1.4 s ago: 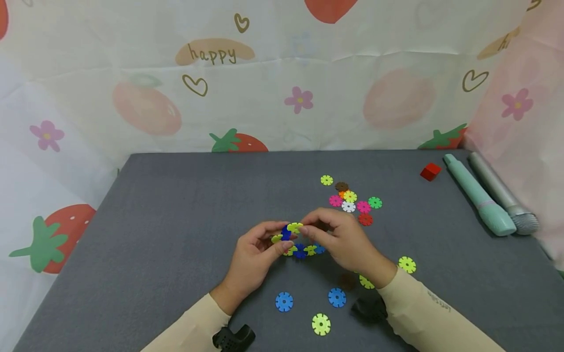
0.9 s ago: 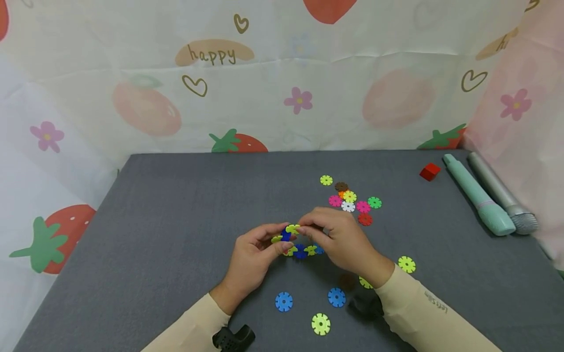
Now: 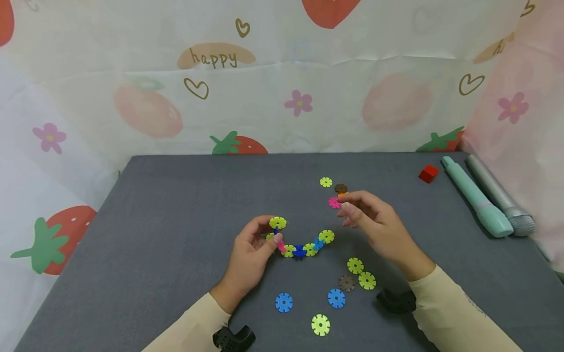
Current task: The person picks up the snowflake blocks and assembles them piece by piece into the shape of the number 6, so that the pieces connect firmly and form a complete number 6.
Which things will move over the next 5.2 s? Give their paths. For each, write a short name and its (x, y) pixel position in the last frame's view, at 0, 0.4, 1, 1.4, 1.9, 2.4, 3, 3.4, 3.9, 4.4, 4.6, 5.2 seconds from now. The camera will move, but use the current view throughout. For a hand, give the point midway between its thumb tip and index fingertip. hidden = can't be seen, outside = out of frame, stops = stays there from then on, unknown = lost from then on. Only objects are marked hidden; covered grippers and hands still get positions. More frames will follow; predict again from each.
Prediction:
lime snowflake block: (278, 223) (274, 225) (274, 226) (275, 226) (276, 227) (279, 226) (282, 227) (284, 228) (283, 231) (282, 231) (284, 234) (275, 226)
lime snowflake block: (355, 265) (355, 265) (355, 265) (356, 267) (357, 248) (348, 242) (316, 234) (303, 227) (297, 228) (294, 229) (297, 231) (284, 221)
right hand: (334, 205) (350, 220) (346, 257) (350, 259) (352, 243) (345, 239) (318, 235) (305, 227) (298, 226) (296, 229) (298, 230) (304, 216)

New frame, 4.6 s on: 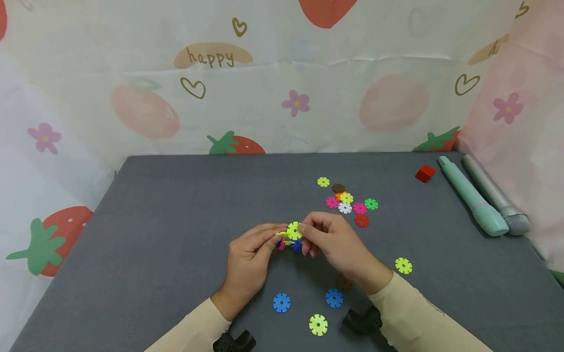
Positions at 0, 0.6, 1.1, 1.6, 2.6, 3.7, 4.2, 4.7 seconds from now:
lime snowflake block: (281, 234) (272, 226) (260, 227) (261, 229) (266, 231) (272, 235) stops
lime snowflake block: (294, 231) (281, 221) (266, 222) (264, 224) (270, 224) (279, 229) (281, 231) (282, 232)
lime snowflake block: (364, 281) (364, 281) (364, 281) (364, 281) (366, 276) (336, 230) (303, 224) (290, 228)
left hand: (281, 229) (274, 223) (263, 218) (267, 217) (274, 220) (280, 225) (283, 227) (284, 229)
right hand: (295, 230) (302, 216) (345, 204) (352, 231) (354, 267) (333, 228) (303, 224) (291, 227)

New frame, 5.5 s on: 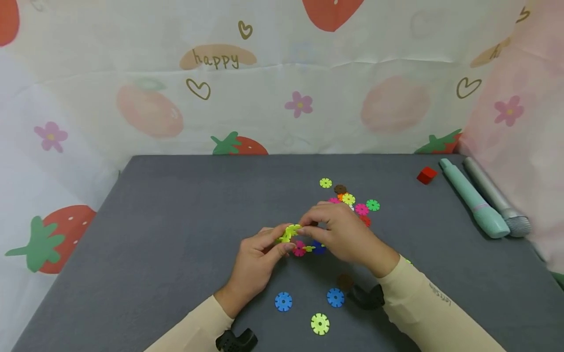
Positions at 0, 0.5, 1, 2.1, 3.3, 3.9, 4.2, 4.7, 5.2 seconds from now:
lime snowflake block: (284, 240) (276, 236) (272, 236) (275, 238) (280, 240) (285, 241) (285, 243) stops
lime snowflake block: (288, 234) (282, 231) (274, 231) (275, 233) (279, 234) (285, 236) (286, 238) hidden hidden
lime snowflake block: (293, 229) (283, 224) (274, 224) (276, 227) (282, 227) (287, 230) (289, 232) (290, 234) (290, 236)
lime snowflake block: (405, 267) (405, 267) (405, 267) (404, 266) (381, 258) (326, 251) (311, 238) (305, 232) (304, 234)
left hand: (290, 231) (284, 226) (276, 220) (273, 220) (279, 222) (283, 228) (285, 229) stops
right hand: (293, 230) (295, 220) (347, 206) (389, 245) (370, 252) (327, 250) (312, 237) (306, 231) (305, 234)

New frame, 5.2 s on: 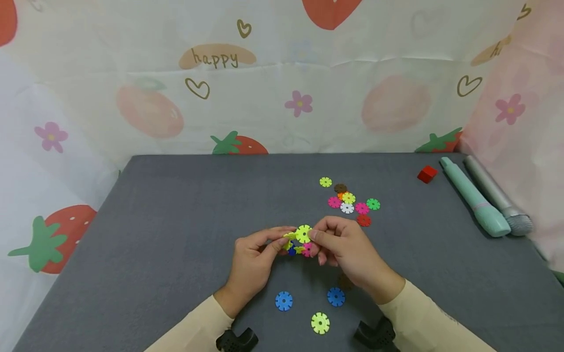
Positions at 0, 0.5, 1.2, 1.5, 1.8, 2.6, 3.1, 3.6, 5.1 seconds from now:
lime snowflake block: (290, 236) (285, 235) (270, 231) (266, 229) (264, 230) (270, 231) (271, 232) (275, 234) (281, 238)
lime snowflake block: (304, 234) (298, 233) (277, 226) (272, 225) (271, 225) (278, 225) (281, 227) (285, 229) (290, 235)
brown snowflake block: (345, 282) (345, 282) (345, 282) (345, 282) (345, 282) (347, 278) (343, 256) (331, 246) (302, 232)
left hand: (287, 232) (288, 233) (280, 222) (277, 220) (276, 220) (280, 220) (282, 223) (285, 226) (291, 230)
right hand: (305, 233) (305, 232) (361, 207) (351, 233) (347, 241) (342, 267) (342, 251) (331, 244) (302, 234)

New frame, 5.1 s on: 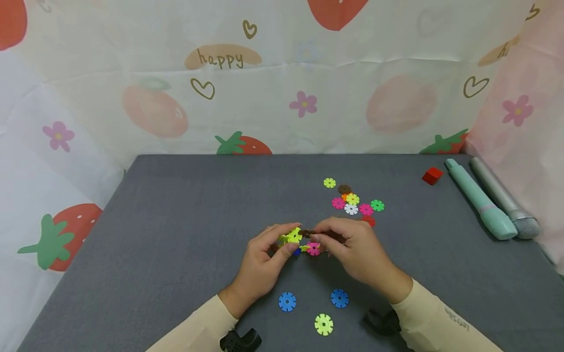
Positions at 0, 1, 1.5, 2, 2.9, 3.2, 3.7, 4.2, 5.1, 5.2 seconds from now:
multicolored snowflake block chain: (313, 249) (313, 247) (312, 245) (312, 246) (311, 245) (307, 249) (306, 247) (306, 247) (301, 247) (301, 247)
lime snowflake block: (285, 239) (277, 235) (269, 236) (268, 235) (266, 236) (268, 235) hidden hidden hidden hidden
lime snowflake block: (294, 236) (286, 230) (278, 231) (275, 229) (275, 231) (277, 231) (280, 233) stops
brown snowflake block: (307, 233) (296, 225) (284, 224) (277, 221) (280, 223) (281, 223) (284, 225) stops
blue snowflake block: (339, 298) (339, 298) (339, 298) (341, 297) (318, 258) (311, 237) (301, 225) (302, 224) (299, 229) (299, 229)
left hand: (295, 231) (287, 226) (281, 224) stops
right hand: (307, 235) (356, 214) (336, 263) (333, 288) (318, 256) (311, 238) (304, 223) (303, 222) (301, 229) (301, 230)

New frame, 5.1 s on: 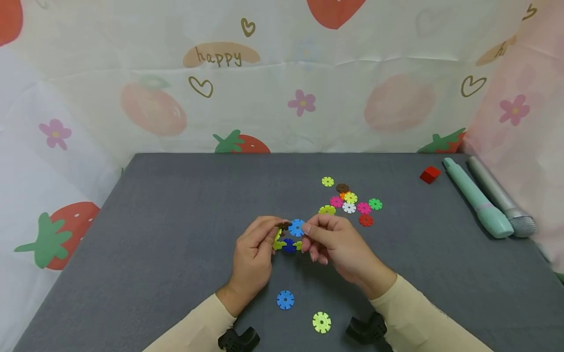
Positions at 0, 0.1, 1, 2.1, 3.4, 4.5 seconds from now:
multicolored snowflake block chain: (299, 245) (299, 246) (307, 232) (318, 234) (314, 248) (317, 252)
brown snowflake block: (284, 225) (284, 225) (271, 221) (272, 227) (275, 231) (286, 239)
blue snowflake block: (297, 228) (297, 228) (281, 211) (282, 222) (285, 225) (297, 237)
lime snowflake block: (322, 322) (322, 322) (322, 322) (319, 291) (323, 249) (309, 232)
left hand: (280, 221) (279, 222) (275, 223) (277, 223) (284, 222) (294, 233)
right hand: (299, 228) (299, 229) (300, 263) (315, 284) (322, 246) (309, 233)

